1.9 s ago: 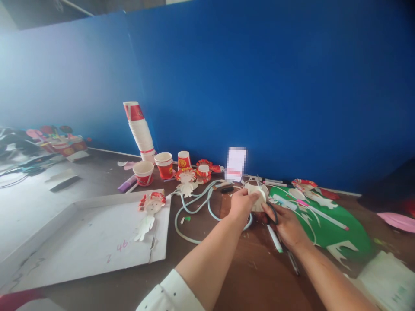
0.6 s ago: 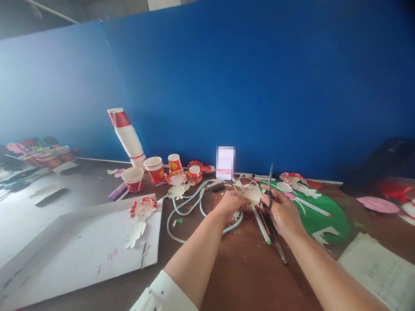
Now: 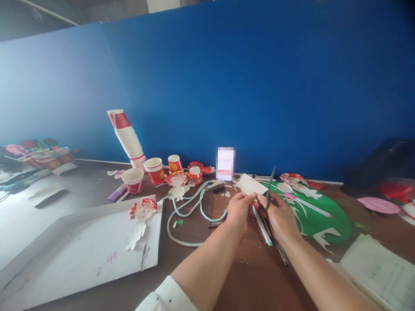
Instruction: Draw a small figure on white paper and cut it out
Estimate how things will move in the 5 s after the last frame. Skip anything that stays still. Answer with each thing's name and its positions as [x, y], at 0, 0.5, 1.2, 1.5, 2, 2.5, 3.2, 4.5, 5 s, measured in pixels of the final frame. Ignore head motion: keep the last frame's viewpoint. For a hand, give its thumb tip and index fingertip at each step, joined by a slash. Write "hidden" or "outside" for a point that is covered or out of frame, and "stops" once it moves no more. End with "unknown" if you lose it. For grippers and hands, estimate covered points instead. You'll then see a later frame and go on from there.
white paper cutout: [251, 186] [231, 175] [236, 176] [237, 176] [237, 176] [237, 176] [237, 176] [241, 178] [240, 178]
black-handled scissors: [268, 193] [249, 202] [252, 202] [252, 202] [252, 202] [252, 202] [251, 201] [255, 203] [254, 203]
left hand: [257, 192]/[249, 198] [236, 181]/[231, 185] [241, 181]/[237, 185] [241, 182]/[237, 186] [240, 182]/[237, 186] [240, 182]/[237, 186] [240, 182]/[237, 185] [245, 184]/[241, 187] [245, 185]/[243, 188]
right hand: [257, 195]/[259, 190] [244, 202]/[239, 198] [246, 201]/[246, 211] [247, 201]/[245, 209] [247, 202]/[244, 207] [246, 201]/[245, 210] [245, 201]/[247, 213] [250, 200]/[252, 213] [250, 199]/[251, 212]

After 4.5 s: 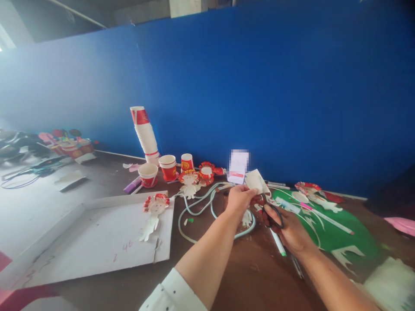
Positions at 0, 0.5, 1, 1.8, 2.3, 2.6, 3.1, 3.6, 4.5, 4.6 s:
right hand: [265, 206]/[266, 220] [265, 205]/[265, 219] [265, 206]/[266, 219] [263, 206]/[261, 217] [266, 205]/[259, 210] [265, 206]/[263, 217] [264, 205]/[265, 220] [262, 205]/[263, 219] [264, 206]/[258, 209] [263, 206]/[259, 208]

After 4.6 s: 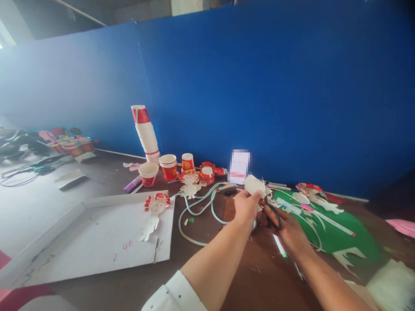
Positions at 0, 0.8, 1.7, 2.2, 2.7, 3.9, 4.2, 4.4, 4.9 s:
right hand: [265, 207]/[260, 209] [264, 207]/[259, 212] [262, 206]/[255, 206] [264, 206]/[257, 207] [265, 205]/[260, 217] [264, 205]/[262, 218] [265, 206]/[266, 221] stops

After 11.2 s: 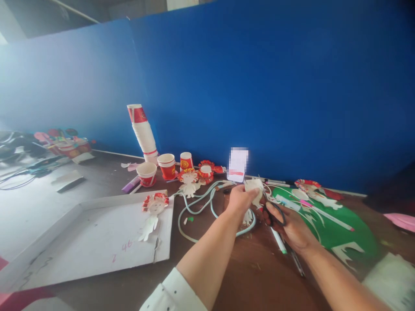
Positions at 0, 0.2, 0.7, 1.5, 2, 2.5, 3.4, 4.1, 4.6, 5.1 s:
white paper cutout: [254, 189] [255, 189] [255, 190] [254, 190] [255, 190] [254, 192] [254, 195] [257, 199] stops

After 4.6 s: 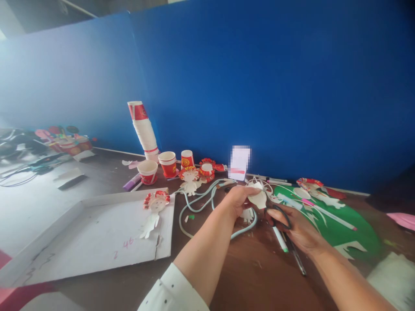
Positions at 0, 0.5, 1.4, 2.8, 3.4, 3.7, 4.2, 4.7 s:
white paper cutout: [257, 197] [261, 198] [266, 197] [276, 193] [277, 193] [277, 195] [272, 201] [267, 196]
black-handled scissors: [275, 212] [275, 212] [277, 212] [273, 205] [274, 204] [294, 195] [295, 197] [285, 199]
left hand: [261, 190]/[259, 190] [264, 190]/[260, 191] [262, 188]/[257, 193] [268, 194]/[263, 195] [268, 194]/[262, 195] [267, 194]/[261, 195] [268, 196]/[259, 196] [272, 191]/[265, 191]
right hand: [267, 209]/[270, 219] [266, 207]/[267, 217] [268, 205]/[269, 217] [269, 203]/[272, 217] [269, 203]/[274, 217] [283, 195]/[282, 191] [278, 199]/[281, 189] [270, 203]/[272, 192]

